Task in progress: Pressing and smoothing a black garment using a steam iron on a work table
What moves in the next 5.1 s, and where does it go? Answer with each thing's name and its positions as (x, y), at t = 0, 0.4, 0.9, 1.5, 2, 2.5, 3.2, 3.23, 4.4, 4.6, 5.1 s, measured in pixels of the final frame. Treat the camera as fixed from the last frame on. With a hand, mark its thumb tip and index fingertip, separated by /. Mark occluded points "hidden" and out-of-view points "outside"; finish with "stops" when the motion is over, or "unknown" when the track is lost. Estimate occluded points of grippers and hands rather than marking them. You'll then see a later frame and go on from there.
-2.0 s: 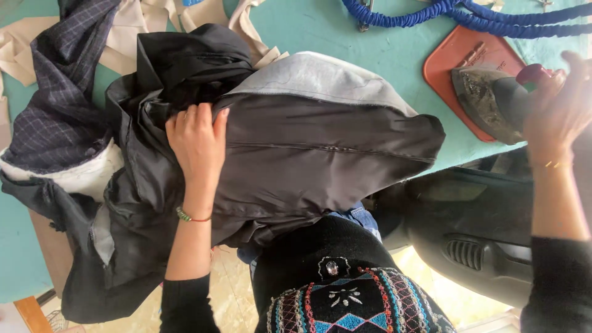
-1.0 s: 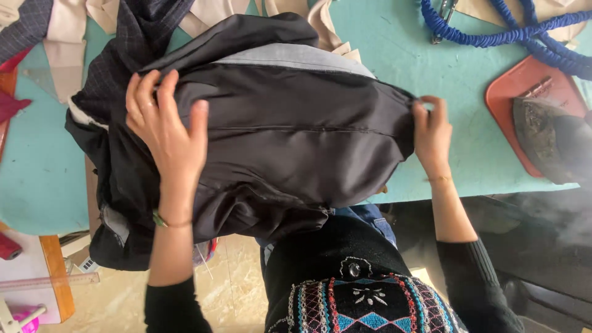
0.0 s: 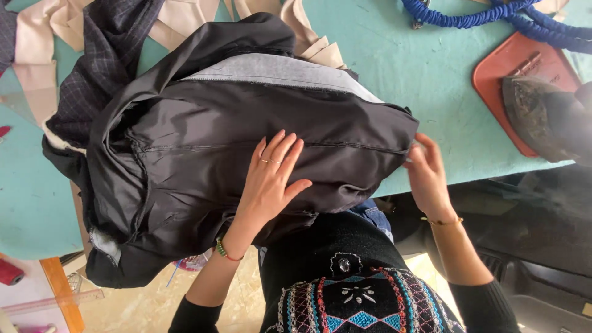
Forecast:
steam iron: (552, 118) (552, 118) (552, 118) (552, 118) (552, 118) (554, 116) (466, 181) (452, 184) (338, 175) (333, 174) (425, 193)
left hand: (314, 183)/(301, 142) (299, 180)/(289, 136) (353, 183)/(342, 141) (344, 196)/(340, 141) (361, 184)/(350, 137) (344, 198)/(343, 146) (342, 199)/(332, 152) (342, 200)/(333, 152) (251, 169)/(236, 143) (245, 167)/(234, 143) (244, 169)/(232, 144)
right hand: (412, 150)/(417, 139) (406, 138)/(408, 152) (367, 142)/(368, 134) (367, 130)/(370, 120) (366, 158)/(360, 136) (557, 109)/(570, 103) (482, 179)/(488, 163) (468, 188)/(470, 171) (322, 177)/(349, 160) (319, 173)/(345, 157) (424, 193)/(453, 189)

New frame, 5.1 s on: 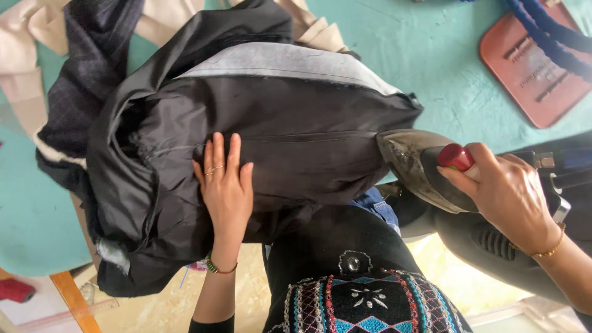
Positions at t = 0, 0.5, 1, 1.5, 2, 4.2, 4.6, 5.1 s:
black lined jacket: (222, 139) (230, 131) (232, 131) (236, 140) (222, 153) (285, 116) (290, 124) (285, 120)
steam iron: (444, 171) (455, 174) (456, 162) (551, 105) (564, 77) (555, 78) stops
left hand: (251, 163)/(236, 137) (250, 162)/(235, 137) (251, 163)/(234, 137) (256, 166)/(236, 141) (214, 172)/(201, 156) (305, 174)/(300, 125) (292, 181)/(275, 124) (319, 222)/(332, 173)
right hand: (443, 172)/(474, 164) (451, 181)/(482, 166) (446, 157)/(478, 149) (563, 70)/(589, 79) (498, 71)/(495, 55) (403, 119)/(403, 128) (408, 126)/(419, 127) (370, 196)/(359, 187)

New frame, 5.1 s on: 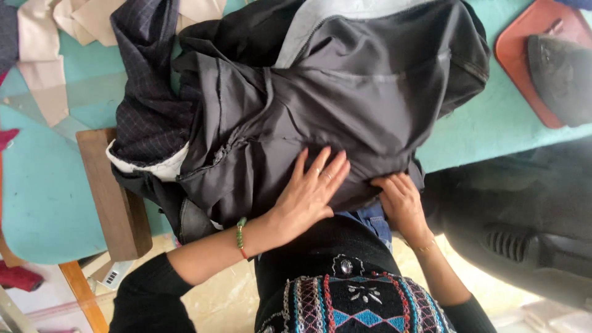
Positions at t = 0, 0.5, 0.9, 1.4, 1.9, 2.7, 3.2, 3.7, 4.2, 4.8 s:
black lined jacket: (301, 116) (296, 118) (302, 112) (302, 119) (303, 114) (304, 118) (303, 121) (303, 125) (293, 123) (277, 122)
steam iron: (564, 81) (564, 81) (564, 81) (564, 81) (564, 81) (564, 81) (554, 96) (546, 109) (387, 151) (384, 150)
left hand: (332, 217)/(347, 168) (355, 196)/(354, 156) (366, 205)/(354, 164) (388, 210)/(401, 165) (343, 158)/(338, 127) (371, 191)/(366, 148) (373, 189)/(366, 151) (243, 129)/(211, 134) (243, 133)/(214, 128) (213, 126)/(207, 132)
right hand: (382, 192)/(372, 184) (360, 147)/(344, 128) (400, 106)/(396, 80) (340, 96)/(327, 81) (373, 169)/(373, 150) (374, 122)/(356, 94) unknown

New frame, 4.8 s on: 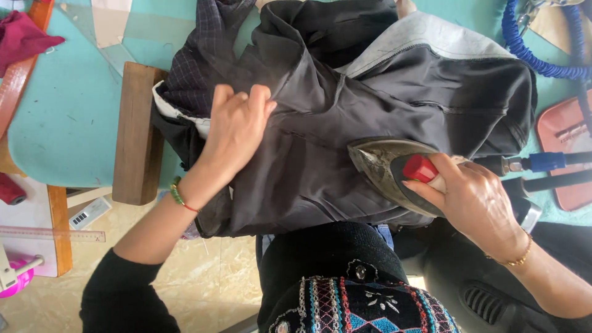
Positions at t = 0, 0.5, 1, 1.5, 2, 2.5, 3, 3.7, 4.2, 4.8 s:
black lined jacket: (333, 116) (320, 116) (326, 114) (319, 113) (333, 112) (343, 122) (338, 126) (322, 109) (339, 122) (336, 117)
steam iron: (416, 176) (382, 148) (403, 165) (384, 171) (373, 161) (469, 232) (453, 210) (344, 166) (431, 173) (453, 170)
left hand: (271, 98)/(263, 102) (261, 89)/(252, 91) (257, 88)/(250, 88) (257, 88)/(250, 88) (253, 87)/(245, 90) (253, 93)/(241, 84) (255, 132)/(239, 109) (238, 109)/(234, 112) (233, 105)/(227, 108) (232, 107)/(227, 110)
right hand: (408, 187)/(438, 171) (361, 140)/(394, 124) (388, 160)/(418, 152) (380, 173)/(402, 149) (341, 156)/(369, 139) (466, 243)/(492, 234) (449, 227)/(478, 212) (346, 162)/(376, 147) (393, 177)/(416, 161) (371, 151)/(409, 140)

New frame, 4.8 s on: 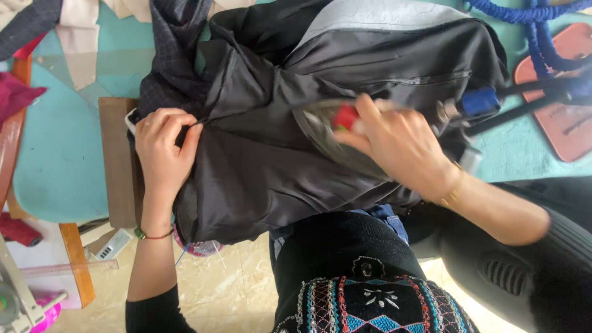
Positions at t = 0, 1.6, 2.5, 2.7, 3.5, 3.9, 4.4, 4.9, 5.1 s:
black lined jacket: (301, 111) (310, 117) (281, 59) (282, 49) (288, 38) (304, 31) (300, 62) (306, 61) (315, 72)
steam iron: (361, 137) (581, 110) (591, 126) stops
left hand: (198, 121)/(193, 125) (185, 161)/(150, 155) (92, 64)/(97, 92) (135, 75)/(133, 53) (53, 14)/(40, 5) (109, 18)/(84, 14) (162, 154)/(136, 123) (257, 157)/(261, 148) (238, 148)/(226, 140)
right hand: (335, 137)/(369, 119) (544, 125)/(551, 129) unknown

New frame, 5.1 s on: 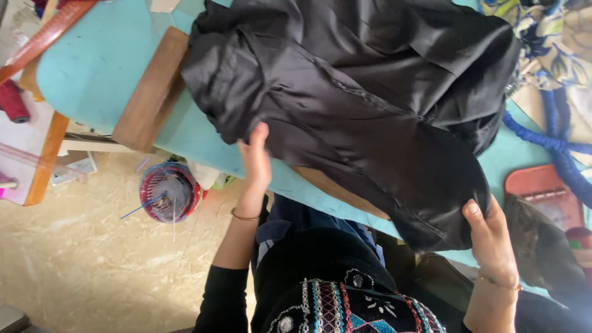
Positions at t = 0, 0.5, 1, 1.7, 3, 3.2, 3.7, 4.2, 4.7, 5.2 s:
black lined jacket: (356, 97) (357, 144) (358, 140) (358, 125) stops
left hand: (262, 126)/(253, 115) (281, 213)/(277, 203) (237, 181)/(218, 181) (272, 110)/(261, 119) (336, 202)/(342, 165) (374, 180)/(375, 168) (372, 182)/(377, 155) (373, 193)/(376, 160) (404, 199)/(409, 178) (405, 199)/(409, 178)
right hand: (468, 202)/(463, 195) (459, 234)/(473, 243) (449, 183)/(440, 179) (445, 146)/(448, 164) (409, 202)/(421, 180) (371, 197)/(381, 173) (418, 170)/(422, 151) (411, 173)/(411, 162) (406, 165)/(410, 162) (406, 158)/(410, 157)

